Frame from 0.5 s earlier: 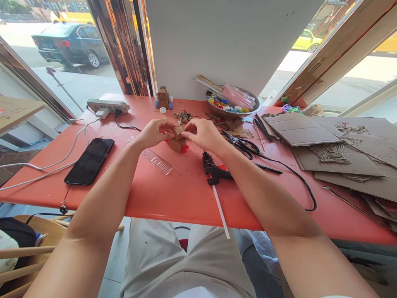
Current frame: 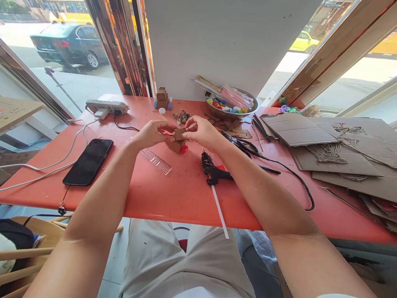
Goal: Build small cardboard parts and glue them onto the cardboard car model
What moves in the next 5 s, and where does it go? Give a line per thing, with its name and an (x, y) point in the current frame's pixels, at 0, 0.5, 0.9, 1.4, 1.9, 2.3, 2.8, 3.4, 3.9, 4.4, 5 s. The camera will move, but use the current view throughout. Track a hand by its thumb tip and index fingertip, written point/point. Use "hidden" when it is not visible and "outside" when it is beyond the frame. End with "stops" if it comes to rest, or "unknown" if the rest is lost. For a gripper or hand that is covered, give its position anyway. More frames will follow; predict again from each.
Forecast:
small folded cardboard cabin piece: (180, 133) (180, 134) (178, 135) (178, 134) (178, 133) (178, 133) (178, 133) (179, 132) (178, 132) (173, 124) (174, 126)
black hot glue gun: (212, 171) (212, 171) (212, 171) (212, 171) (212, 171) (212, 171) (212, 171) (212, 171) (213, 170) (224, 142) (201, 131)
left hand: (175, 141)/(178, 132) (177, 146)/(176, 137) (177, 147)/(173, 136) (176, 140)/(176, 127) (178, 140)/(175, 130) (177, 139)/(173, 130) (175, 139)/(176, 130) (177, 141)/(178, 127) (176, 140)/(179, 129) (178, 132)/(173, 122) (178, 132)/(173, 123)
right hand: (180, 136)/(183, 128) (184, 139)/(176, 132) (184, 139)/(174, 133) (183, 138)/(172, 132) (181, 138)/(173, 133) (215, 120)/(210, 125) (236, 162)/(228, 170) (234, 166)/(229, 171) (227, 176)/(210, 165) (210, 151)/(215, 156) (184, 136)/(201, 148)

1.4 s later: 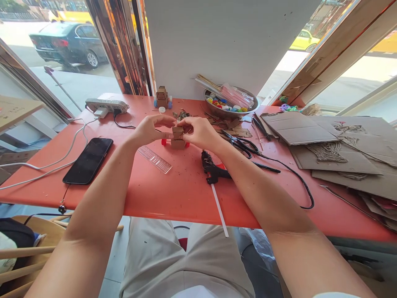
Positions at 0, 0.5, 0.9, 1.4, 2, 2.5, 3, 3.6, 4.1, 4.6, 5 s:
small folded cardboard cabin piece: (178, 132) (178, 132) (178, 132) (178, 132) (178, 131) (178, 131) (173, 123) (174, 124) (175, 126) stops
black hot glue gun: (212, 171) (212, 171) (212, 171) (212, 171) (212, 171) (213, 169) (223, 141) (201, 129) (201, 130) (204, 132) (201, 135)
left hand: (176, 139)/(176, 126) (177, 139)/(175, 129) (177, 138)/(173, 129) (175, 138)/(175, 129) (177, 140)/(178, 126) (176, 139)/(179, 128) (178, 131)/(173, 121) (178, 131)/(173, 121) (177, 133)/(175, 123) stops
right hand: (183, 137)/(172, 131) (181, 136)/(173, 132) (214, 118)/(210, 124) (235, 161)/(228, 169) (233, 165)/(229, 170) (227, 175)/(210, 164) (210, 150)/(215, 155) (183, 135)/(200, 147) (185, 138)/(200, 148) (189, 140)/(195, 146) (186, 142)/(196, 150)

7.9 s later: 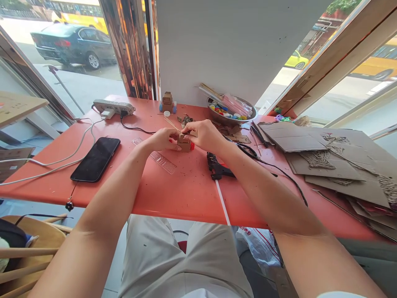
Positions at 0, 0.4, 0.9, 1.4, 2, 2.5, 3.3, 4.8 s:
black pen: (273, 174) (273, 174) (273, 174) (273, 174) (273, 174) (273, 174) (273, 174) (203, 163)
left hand: (180, 149)/(177, 143) (179, 149)/(176, 143) (178, 149)/(180, 144) (180, 147)/(183, 133) (180, 148)/(176, 139) (181, 147)/(175, 139) (181, 149)/(176, 138) (175, 142)/(188, 134)
right hand: (184, 137)/(176, 136) (183, 137)/(176, 136) (195, 137)/(189, 135) (195, 134)/(187, 136) (232, 114)/(225, 116) (261, 129)/(250, 136) (257, 169)/(258, 168) (182, 156)/(183, 155)

